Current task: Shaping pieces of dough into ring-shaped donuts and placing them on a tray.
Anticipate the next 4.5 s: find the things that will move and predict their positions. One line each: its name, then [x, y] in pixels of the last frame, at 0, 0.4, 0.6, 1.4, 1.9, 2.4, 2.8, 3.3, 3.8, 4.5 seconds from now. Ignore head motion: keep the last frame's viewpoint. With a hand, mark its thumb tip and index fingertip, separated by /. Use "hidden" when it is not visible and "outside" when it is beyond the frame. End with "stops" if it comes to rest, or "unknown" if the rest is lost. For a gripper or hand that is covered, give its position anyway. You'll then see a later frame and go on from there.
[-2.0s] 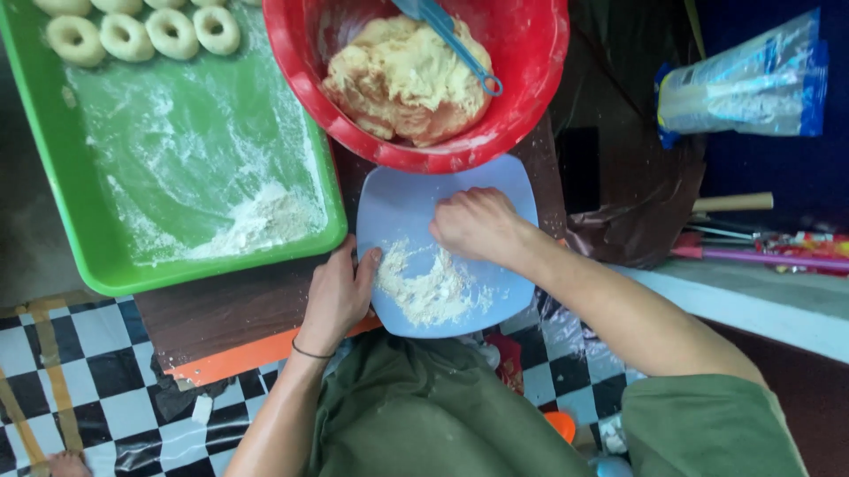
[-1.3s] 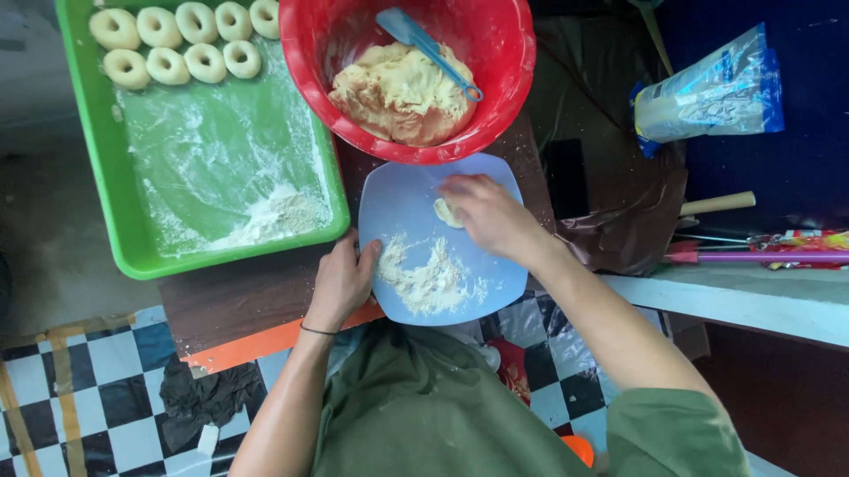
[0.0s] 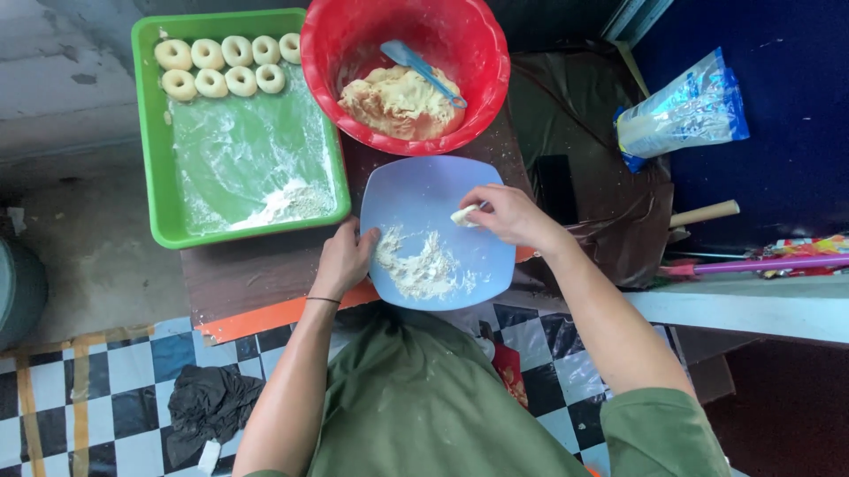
small piece of pale dough: [464, 216] [455, 210] [457, 223] [463, 199] [452, 200] [440, 190] [454, 198] [460, 194] [459, 194] [449, 191]
right hand: [469, 218]/[464, 208] [458, 202]/[456, 203] [471, 250]/[454, 222] [467, 232]/[460, 226] [450, 212]/[463, 217] [439, 202]/[440, 204] [457, 205]/[466, 192] [464, 194]/[458, 185] [482, 225]/[457, 202] [448, 210]/[454, 212]

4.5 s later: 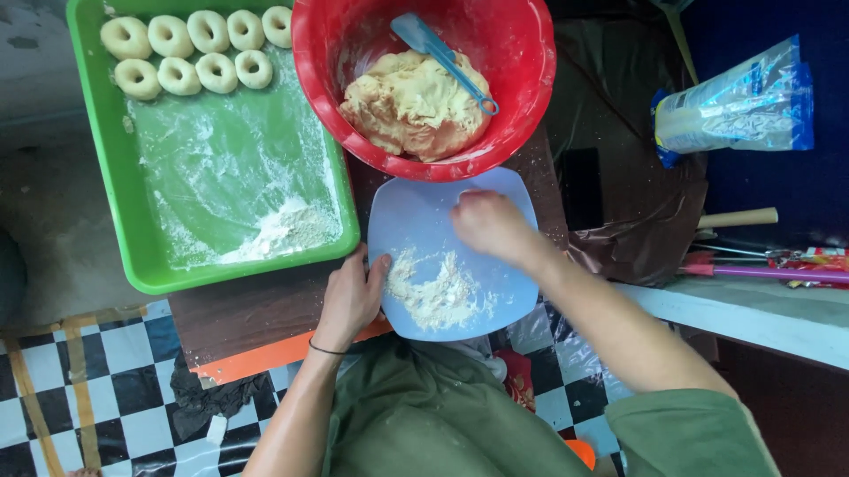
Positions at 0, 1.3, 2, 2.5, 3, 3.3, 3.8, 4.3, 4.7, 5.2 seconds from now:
small piece of pale dough: [464, 197] [471, 224] [480, 221] [480, 229] [487, 229] [476, 223] [477, 234] [478, 244] [479, 239] [479, 234]
right hand: [462, 218]/[469, 220] [495, 264]/[473, 234] [482, 224]/[474, 210] [484, 239]/[482, 234] [482, 240]/[487, 227] [474, 239]/[470, 220] [474, 231]/[492, 252] [473, 258]/[493, 274] [461, 214]/[471, 236] [499, 232]/[490, 223]

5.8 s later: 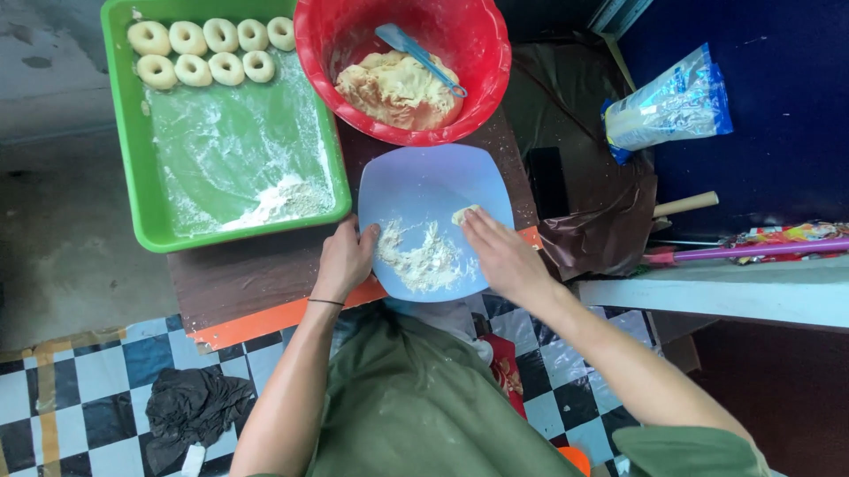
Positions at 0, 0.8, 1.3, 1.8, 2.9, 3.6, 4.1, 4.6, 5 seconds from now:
small piece of pale dough: [463, 216] [463, 222] [464, 209] [464, 212] [449, 200] [444, 201] [448, 215] [470, 203] [473, 232]
left hand: [380, 229]/[363, 226] [374, 230]/[367, 232] [374, 235]/[368, 238] [373, 237]/[367, 239] [378, 237]/[369, 238] [379, 236]/[364, 235] [389, 244]/[372, 245] [380, 245]/[371, 251] [376, 244]/[365, 252]
right hand: [481, 245]/[462, 222] [468, 231]/[469, 212] [474, 213]/[459, 194] [492, 225]/[473, 211] [447, 213]/[451, 223] [452, 214]/[444, 196] [460, 212]/[440, 196] [477, 209]/[475, 194] [475, 245]/[474, 234]

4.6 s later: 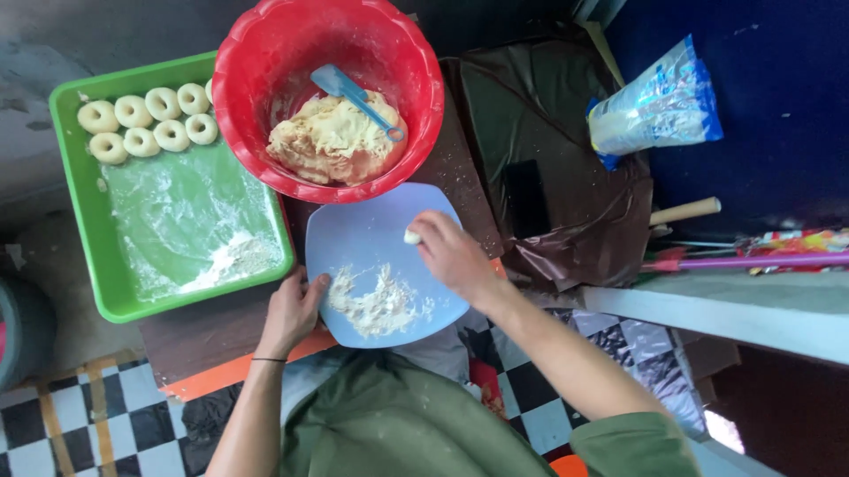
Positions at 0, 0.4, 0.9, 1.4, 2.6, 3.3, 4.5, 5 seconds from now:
small piece of pale dough: [413, 236] [419, 265] [423, 256] [389, 230] [396, 253] [407, 239] [409, 249] hidden
left hand: [324, 281]/[320, 286] [323, 279]/[317, 285] [321, 280]/[317, 282] [314, 285]/[313, 284] [309, 283]/[308, 282] [311, 283]/[311, 286] [297, 299]/[299, 291] [301, 216]/[321, 230]
right hand: [418, 243]/[413, 229] [417, 281]/[418, 268] [422, 269]/[424, 249] [382, 242]/[380, 238] [412, 243]/[408, 237] [417, 240]/[415, 236] [418, 249]/[415, 234] [362, 300]/[355, 281]

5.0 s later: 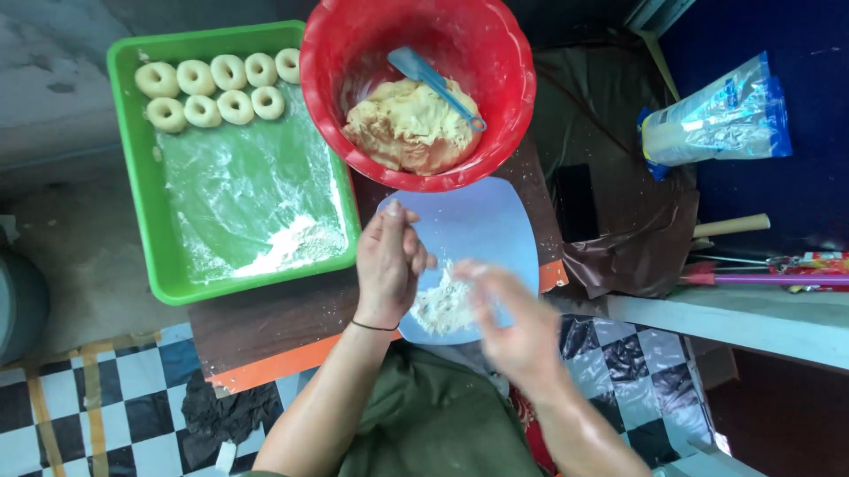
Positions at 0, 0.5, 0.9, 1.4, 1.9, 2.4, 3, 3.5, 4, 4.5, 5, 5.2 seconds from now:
small piece of pale dough: hidden hidden hidden [377, 151] [399, 95] [410, 98] [403, 267] [437, 299] hidden hidden hidden [423, 235]
left hand: [390, 205]/[410, 220] [426, 256]/[479, 225] [455, 308]/[491, 248] [394, 146]/[400, 140] [394, 79]/[411, 64] [414, 91]/[420, 70] [383, 258]/[407, 235] [427, 276]/[460, 268] [325, 251]/[373, 197] [400, 262]/[474, 206] [423, 228]/[457, 203] [416, 183]/[453, 162]
right hand: [468, 293]/[462, 273] [435, 289]/[436, 210] [421, 296]/[429, 222] [441, 142]/[442, 126] [427, 141]/[426, 136] [448, 127]/[442, 113] [475, 285]/[470, 271] [489, 305]/[485, 280] [321, 329]/[301, 253] [382, 332]/[385, 231] [428, 277]/[448, 176] [466, 280]/[456, 161]

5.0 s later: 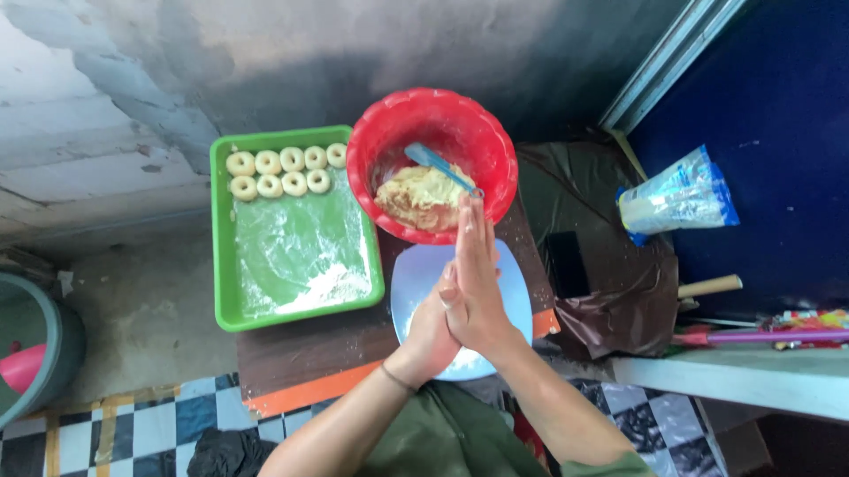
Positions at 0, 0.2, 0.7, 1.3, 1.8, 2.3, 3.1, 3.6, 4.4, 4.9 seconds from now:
small piece of pale dough: hidden [435, 275] [445, 286] [458, 301] [454, 299] [450, 297] [478, 288] [477, 284] [476, 277] [473, 273]
left hand: [435, 270]/[463, 252] [431, 233]/[460, 219] [440, 256]/[469, 230] [460, 252]/[472, 227] [465, 250]/[461, 213] [433, 222]/[444, 193] [464, 232]/[473, 205] [459, 225]/[468, 198] [461, 212]/[454, 181] [488, 239]/[477, 199]
right hand: [440, 301]/[456, 225] [469, 302]/[462, 216] [430, 317]/[429, 249] [467, 332]/[472, 230] [483, 299]/[471, 209] [485, 297]/[465, 211] [534, 278]/[519, 183] [549, 260]/[525, 176] [531, 274]/[508, 187] [553, 263]/[532, 178]

